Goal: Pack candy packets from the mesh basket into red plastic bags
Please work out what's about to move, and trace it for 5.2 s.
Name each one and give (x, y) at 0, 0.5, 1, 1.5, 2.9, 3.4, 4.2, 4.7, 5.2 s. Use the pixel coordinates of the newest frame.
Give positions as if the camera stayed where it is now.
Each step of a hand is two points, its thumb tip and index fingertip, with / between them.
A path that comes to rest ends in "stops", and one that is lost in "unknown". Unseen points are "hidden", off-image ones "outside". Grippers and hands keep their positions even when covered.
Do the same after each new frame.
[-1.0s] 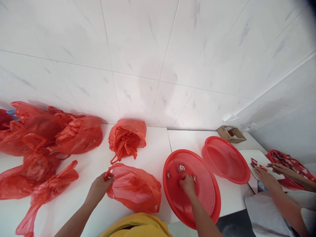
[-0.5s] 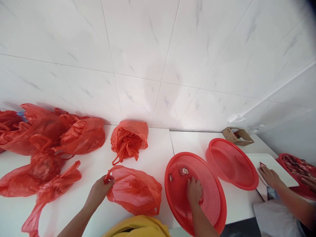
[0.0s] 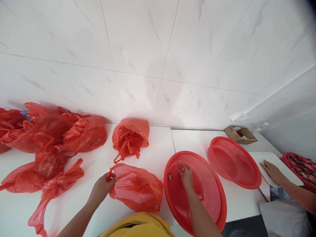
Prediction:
red plastic bag: (137, 188) (138, 189) (140, 190) (140, 191) (132, 184) (134, 186) (134, 178) (132, 179) (132, 177)
handful of red candy packets: (182, 171) (172, 176) (197, 198) hidden (130, 178) stops
left hand: (116, 177)/(115, 178) (117, 177)/(116, 179) (117, 179)/(116, 179) (118, 179)/(117, 181) (110, 179)/(112, 166) (116, 178)/(123, 174) (117, 181)/(126, 170) (110, 179)/(112, 166) (113, 178)/(106, 168)
right hand: (181, 169)/(181, 166) (172, 179)/(170, 174) (198, 189)/(196, 189) unknown

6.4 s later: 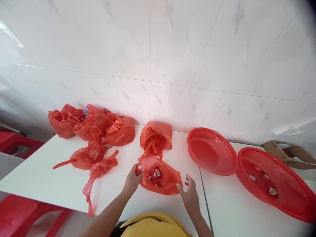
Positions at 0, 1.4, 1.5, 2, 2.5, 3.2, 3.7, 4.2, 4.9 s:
red plastic bag: (159, 176) (170, 186) (170, 185) (164, 205) (163, 201) (166, 200) (165, 195) (166, 198) hidden
left hand: (143, 173)/(142, 165) (142, 175)/(147, 175) (143, 177)/(149, 176) (160, 185)/(163, 181) (159, 186)/(164, 187) (158, 184)/(159, 186) (152, 188)/(153, 189) (153, 202)/(155, 184) unknown
right hand: (181, 184)/(186, 175) (196, 173)/(196, 174) (195, 170)/(194, 173) (160, 183)/(157, 182) (167, 172)/(160, 180) (168, 183)/(165, 178) (175, 177)/(173, 175) (175, 187)/(173, 187) (171, 194)/(171, 197)

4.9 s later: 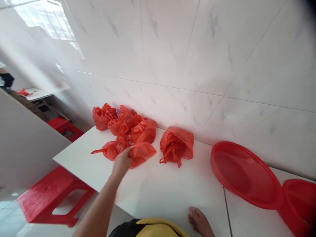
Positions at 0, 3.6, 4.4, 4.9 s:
red mesh basket: (301, 207) (284, 193) (235, 194) (285, 228)
right hand: (188, 208)/(188, 211) outside (251, 234)/outside unknown

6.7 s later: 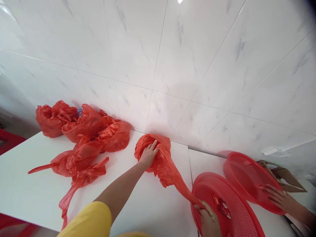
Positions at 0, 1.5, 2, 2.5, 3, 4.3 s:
handful of red candy packets: (222, 207) (222, 207) (222, 207) (221, 201) (215, 206) (144, 210)
red plastic bag: (170, 173) (167, 207) (166, 216) (166, 211) (164, 210) (152, 205)
left hand: (152, 155)/(159, 150) (155, 208)/(154, 200) (156, 202)/(153, 194) (152, 197)/(150, 189) (150, 197)/(151, 186) (135, 200)/(141, 188)

